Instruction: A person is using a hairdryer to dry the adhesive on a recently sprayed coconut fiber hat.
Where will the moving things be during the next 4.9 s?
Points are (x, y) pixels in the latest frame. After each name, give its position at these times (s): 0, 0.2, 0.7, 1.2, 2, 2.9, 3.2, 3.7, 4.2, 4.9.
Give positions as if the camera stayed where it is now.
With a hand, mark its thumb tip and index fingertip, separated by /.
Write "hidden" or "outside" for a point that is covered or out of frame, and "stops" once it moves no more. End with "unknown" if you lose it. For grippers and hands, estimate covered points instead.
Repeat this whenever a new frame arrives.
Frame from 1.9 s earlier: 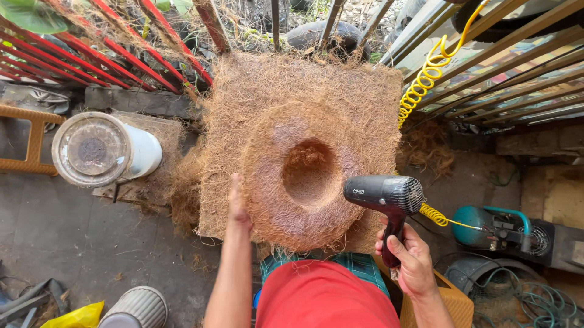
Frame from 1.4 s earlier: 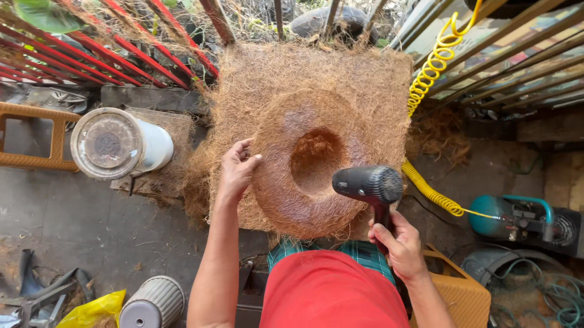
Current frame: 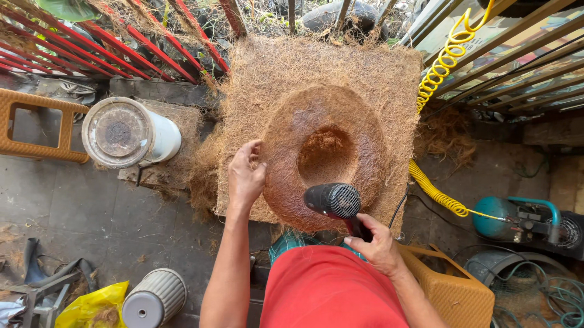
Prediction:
black hairdryer: (336, 202) (336, 207) (343, 207) (340, 194) (346, 186) (340, 189) (323, 188) (319, 182) (341, 186) (356, 202)
coconut fiber hat: (324, 157) (323, 159) (319, 154) (319, 149) stops
left hand: (262, 164)/(260, 141) (257, 168)/(257, 136) (266, 188)/(257, 175) (273, 196)/(260, 180) (273, 186)/(261, 172) (269, 181)/(262, 172) stops
right hand: (347, 239)/(353, 216) (347, 241)/(348, 231) (351, 242)/(355, 237) (348, 230)/(350, 218) (352, 224)/(353, 211) (348, 226)/(350, 214) (335, 224)/(338, 216) (331, 218)/(332, 201) (349, 224)/(350, 207) (366, 239)/(367, 228)

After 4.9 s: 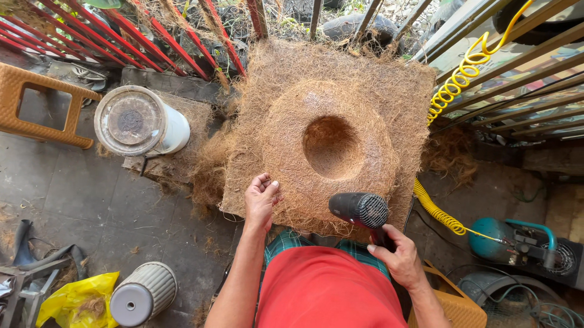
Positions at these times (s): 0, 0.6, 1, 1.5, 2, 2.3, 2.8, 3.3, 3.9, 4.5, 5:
black hairdryer: (362, 210) (368, 198) (341, 189) (332, 197) (358, 178) (356, 167) (354, 164) (355, 164) (350, 158) (328, 137) (325, 135)
coconut fiber hat: (329, 152) (330, 153) (331, 154) (331, 153) (324, 152) (319, 153) (320, 154) (318, 157) (325, 160) (327, 153) (326, 151)
left hand: (276, 182)/(270, 173) (277, 184)/(271, 174) (279, 187)/(273, 177) (281, 188)/(274, 178) (272, 185)/(253, 170) (271, 178)/(251, 160) (285, 110)/(283, 104) (282, 105)/(282, 108) (282, 94)/(283, 98) (293, 111)/(296, 117) (294, 129)/(294, 132)
right hand: (371, 248)/(372, 237) (371, 236)/(372, 223) (346, 226)/(350, 208) (341, 231)/(344, 217) (358, 217)/(363, 203) (351, 203)/(357, 191) (351, 197)/(357, 187) (352, 197)/(357, 187) (348, 191)/(353, 179) (329, 169)/(335, 156) (325, 166)/(331, 154)

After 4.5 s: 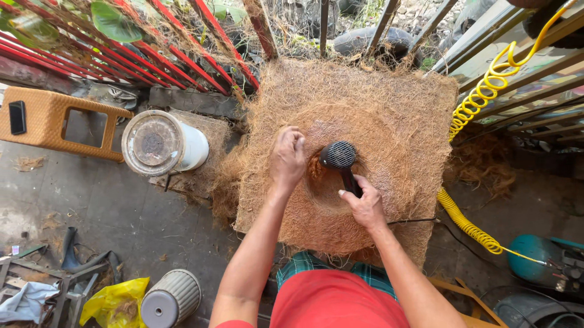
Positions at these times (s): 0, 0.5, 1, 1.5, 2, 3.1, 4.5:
black hairdryer: (339, 159) (336, 156) (336, 154) (333, 153) (334, 154) (379, 200) (389, 244)
left hand: (300, 137)/(303, 142) (302, 153)/(303, 155) (293, 154)/(283, 154) (306, 166)/(307, 163) (285, 152)/(287, 154) (275, 191)/(245, 177) (289, 209)/(273, 202)
right hand: (340, 192)/(347, 178) (336, 188)/(343, 175) (336, 187)/(341, 175) (335, 184)/(341, 173) (336, 186)/(341, 175) (378, 239)/(384, 223) (396, 285)/(397, 269)

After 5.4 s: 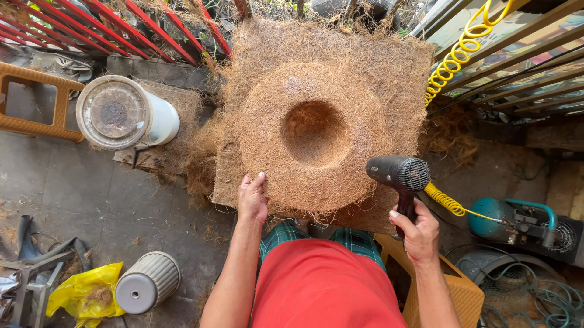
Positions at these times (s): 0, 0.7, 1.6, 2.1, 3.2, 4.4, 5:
black hairdryer: (401, 175) (388, 164) (403, 158) (413, 156) (385, 122) (370, 169) (364, 109)
left hand: (263, 176)/(254, 171) (331, 202)/(327, 175) (319, 192)/(315, 176) stops
right hand: (392, 213)/(401, 201) (380, 203)/(390, 193) (391, 196)/(400, 186) (395, 193)/(404, 182) (375, 161)/(383, 155) (374, 203)/(381, 184) (357, 151)/(366, 138)

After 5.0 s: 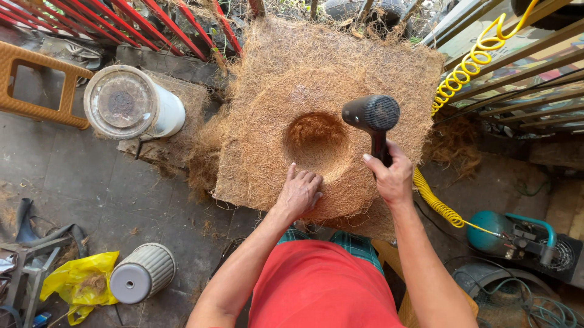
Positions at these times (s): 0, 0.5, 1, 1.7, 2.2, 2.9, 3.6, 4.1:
black hairdryer: (373, 116) (354, 117) (337, 149) (342, 150) (410, 151) (412, 161) (431, 161) (419, 149)
coconut fiber hat: (316, 144) (317, 144) (316, 144) (315, 144) (315, 142) (329, 143) stops
left hand: (321, 196)/(319, 181) (321, 196)/(319, 181) (321, 195)/(320, 181) (325, 197)/(323, 179) (347, 195)/(344, 162) (313, 200)/(322, 177) (337, 197)/(333, 174) (335, 195)/(331, 176)
right hand: (364, 157)/(373, 144) (352, 157)/(361, 143) (343, 186)/(346, 169) (352, 188)/(354, 171) (402, 192)/(405, 178) (400, 199)/(406, 194) (411, 196)/(420, 186) (401, 185)/(411, 174)

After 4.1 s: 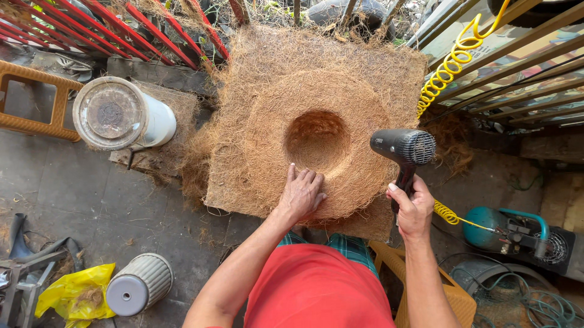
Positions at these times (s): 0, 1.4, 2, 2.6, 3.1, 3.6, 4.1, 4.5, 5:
black hairdryer: (405, 149) (375, 147) (333, 149) (323, 162) (398, 166) (352, 188) (381, 164) (404, 164) (418, 168)
left hand: (325, 197)/(321, 178) (324, 198)/(321, 180) (292, 168)/(276, 146) (285, 171)/(282, 146) (290, 171)/(283, 147) (291, 170)/(284, 146) (293, 173)/(285, 148) (360, 197)/(348, 160) (321, 195)/(330, 178)
right hand: (389, 185)/(399, 174) (368, 185)/(377, 175) (337, 186)/(341, 172) (334, 196)/(334, 181) (396, 204)/(401, 191) (359, 223)/(363, 203) (379, 200)/(387, 186) (393, 199)/(400, 191) (409, 208)/(414, 192)

